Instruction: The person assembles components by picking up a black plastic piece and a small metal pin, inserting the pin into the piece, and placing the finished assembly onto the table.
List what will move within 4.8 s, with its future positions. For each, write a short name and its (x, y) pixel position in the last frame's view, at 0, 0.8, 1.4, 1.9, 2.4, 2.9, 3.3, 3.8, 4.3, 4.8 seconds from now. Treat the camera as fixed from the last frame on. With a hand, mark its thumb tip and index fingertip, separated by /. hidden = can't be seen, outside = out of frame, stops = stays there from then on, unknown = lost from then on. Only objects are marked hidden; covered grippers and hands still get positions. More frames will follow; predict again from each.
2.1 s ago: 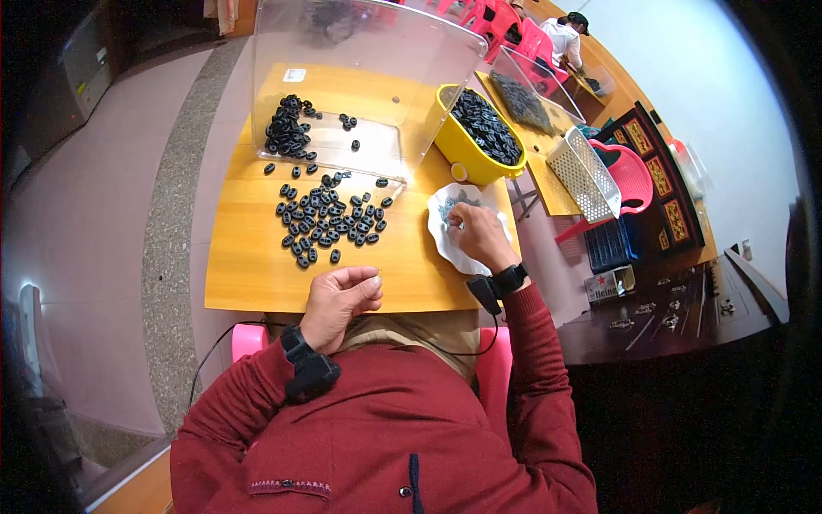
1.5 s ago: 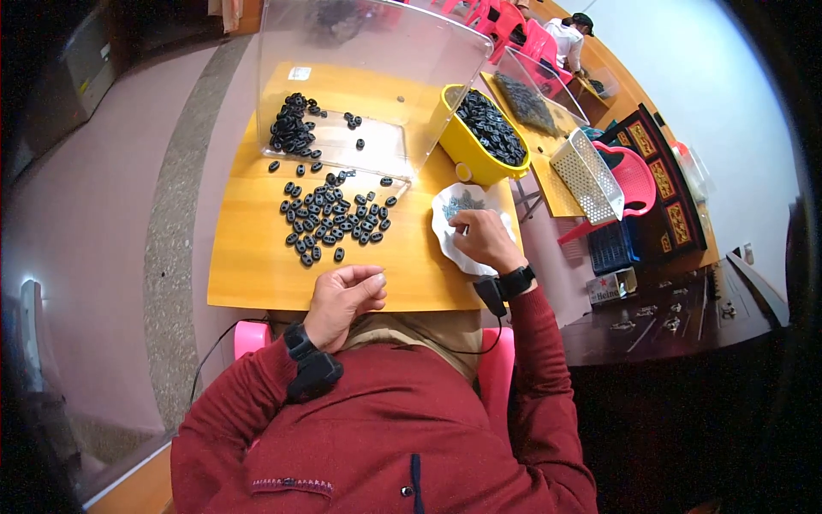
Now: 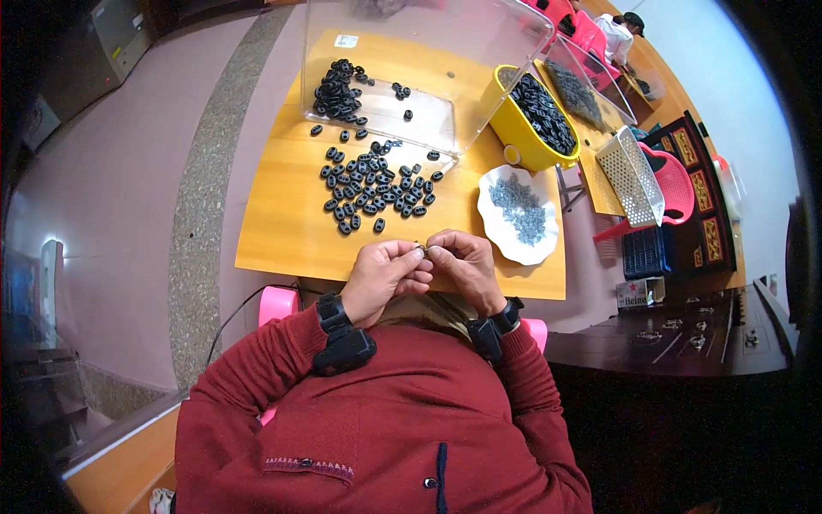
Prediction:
black oval cord-lock housing: (419, 211) (419, 211) (418, 210) (423, 221) (425, 229) (435, 233) (423, 244) (429, 239) stops
left hand: (419, 252)/(426, 254) (420, 250)/(426, 249) (414, 247)/(417, 245) stops
right hand: (433, 251)/(429, 248) (435, 249)/(430, 248) (424, 217)/(423, 204) (426, 229)/(428, 219) (428, 235)/(432, 229) (434, 238)/(430, 225) (428, 254)/(421, 239) (439, 246)/(432, 235) stops

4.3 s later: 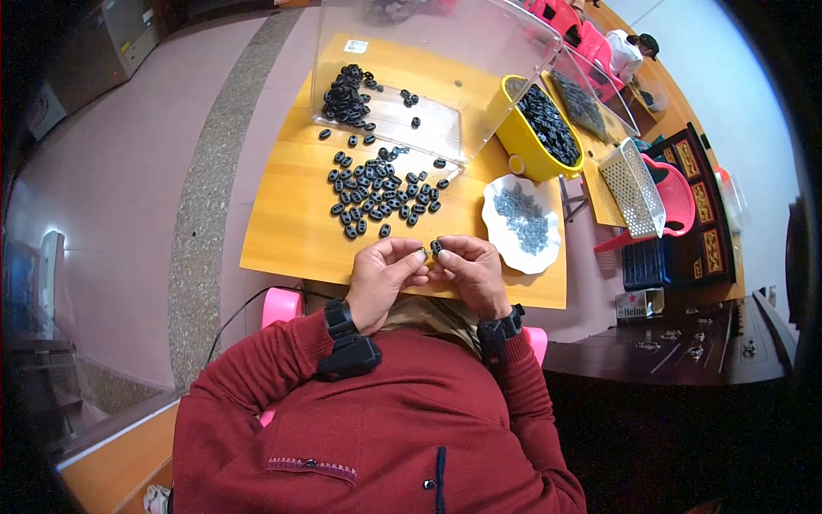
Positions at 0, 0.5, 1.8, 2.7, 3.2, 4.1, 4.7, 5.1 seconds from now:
black oval cord-lock housing: (435, 247) (435, 249) (431, 251) (431, 252) (431, 253) (435, 261) stops
left hand: (420, 253)/(421, 247) (420, 254)/(421, 248) (422, 254)/(422, 250) (422, 253)/(424, 251) (424, 257)/(425, 253) (431, 264)/(432, 258) stops
right hand: (443, 254)/(438, 242) (442, 255)/(437, 245) (438, 257)/(433, 249) (440, 257)/(435, 249) (440, 260)/(435, 250) (446, 266)/(441, 259) (440, 277)/(440, 256) (438, 275)/(441, 255)

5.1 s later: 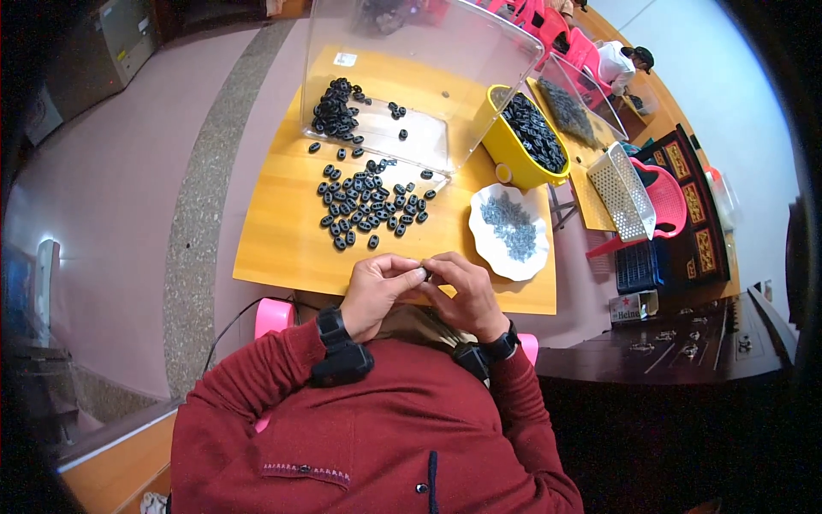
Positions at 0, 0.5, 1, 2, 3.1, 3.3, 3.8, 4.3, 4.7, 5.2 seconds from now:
black oval cord-lock housing: (426, 274) (425, 275) (427, 275) (426, 269) (453, 247) (504, 202) hidden hidden hidden hidden
right hand: (427, 284)/(428, 264) (423, 285)/(425, 268) (424, 282)/(426, 266) (436, 273)/(431, 265) (463, 248)/(458, 241) (512, 203)/(506, 197) (557, 136)/(555, 132) (439, 216)/(439, 207) (429, 206)/(427, 199) (418, 190)/(417, 185)

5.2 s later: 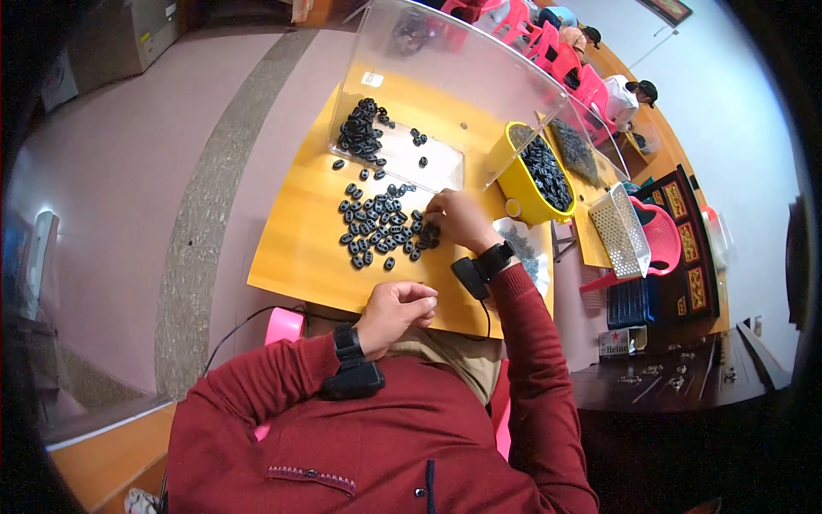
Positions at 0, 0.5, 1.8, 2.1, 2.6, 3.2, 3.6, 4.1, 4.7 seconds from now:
small black plastic plunger: (428, 213) (426, 260) (433, 296) (432, 295) (433, 297) (432, 298) (432, 298) (433, 298) (445, 306)
left hand: (432, 299)/(435, 296) (422, 283)/(425, 276) (422, 289)/(425, 292) (422, 288)/(425, 291) (423, 289)/(424, 292) (423, 291)/(424, 293) (423, 292)/(424, 293) (423, 292)/(423, 287) (432, 299)/(436, 301)
right hand: (431, 217)/(431, 213) (428, 261)/(426, 257) (512, 267)/(507, 265) (512, 270)/(508, 266) (510, 272)/(507, 268) (507, 271)/(506, 271) (515, 268)/(512, 266) (518, 262)/(522, 253) (445, 296)/(449, 289)

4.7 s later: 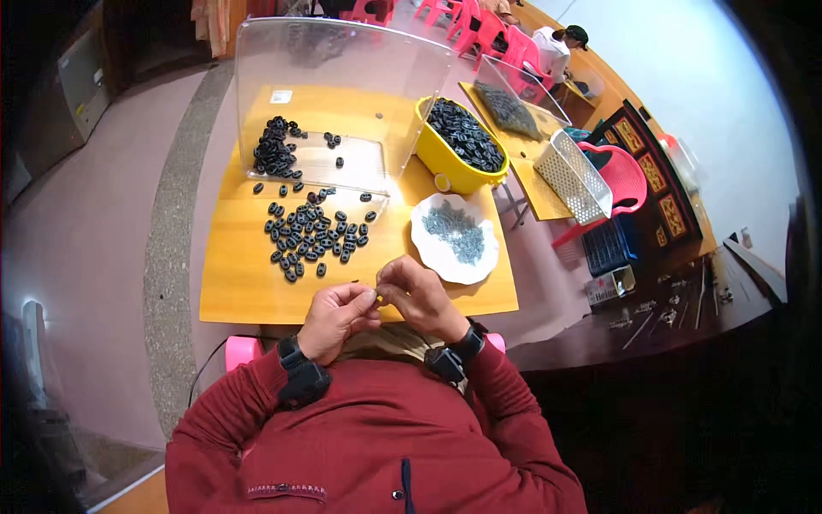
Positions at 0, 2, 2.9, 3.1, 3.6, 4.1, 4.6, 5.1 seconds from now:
right hand: (384, 288)/(386, 280) (434, 260)/(435, 257) (384, 293)/(381, 289) (388, 289)/(385, 285) (386, 290)/(385, 289) (384, 293)/(384, 292) (382, 295)/(380, 294) (383, 286)/(379, 282)

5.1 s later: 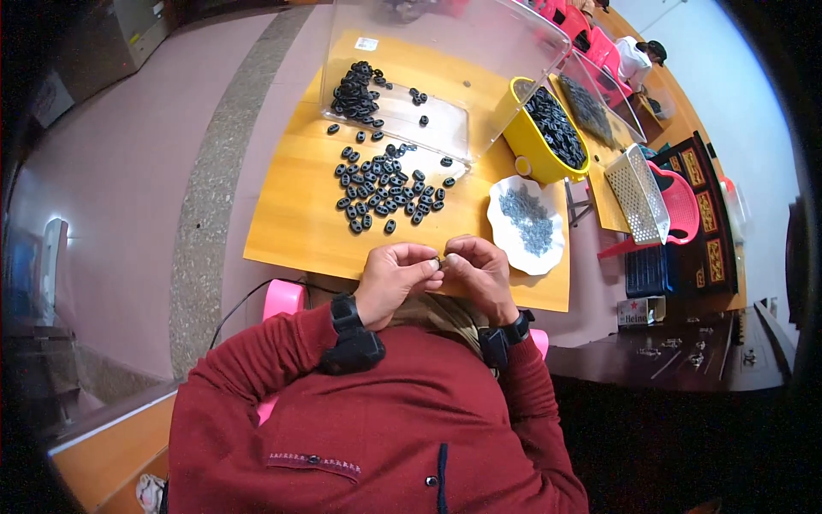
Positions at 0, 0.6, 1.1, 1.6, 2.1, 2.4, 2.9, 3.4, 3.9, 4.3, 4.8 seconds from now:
black oval cord-lock housing: (416, 218) (413, 224) (403, 222) (414, 231) (440, 233) (442, 234) (442, 237) (438, 237) (435, 236) (433, 236) (439, 240)
small black plastic plunger: (439, 261) (419, 247) (410, 241) (406, 240) (410, 245) (411, 246) (414, 249) (425, 256) (435, 262) (431, 255) (428, 249)
small metal spring pin: (443, 258) (424, 244) (414, 238) (410, 236) hidden hidden hidden hidden hidden hidden hidden
left hand: (432, 262)/(435, 256) (412, 250)/(413, 243) (404, 246)/(403, 239) (399, 243)/(399, 236) (404, 248)/(404, 240) (406, 248)/(405, 240) (409, 249)/(410, 243) (419, 256)/(422, 243) (429, 263)/(432, 244) (427, 258)/(429, 243) (422, 249)/(423, 244)
right hand: (451, 258)/(447, 253) (429, 231)/(427, 221) (420, 240)/(416, 221) (420, 243)/(421, 232) (443, 237)/(438, 226) (444, 242)/(438, 225) (445, 245)/(440, 225) (444, 246)/(438, 229) (441, 246)/(436, 234) (439, 247)/(436, 234) (446, 251)/(442, 235)

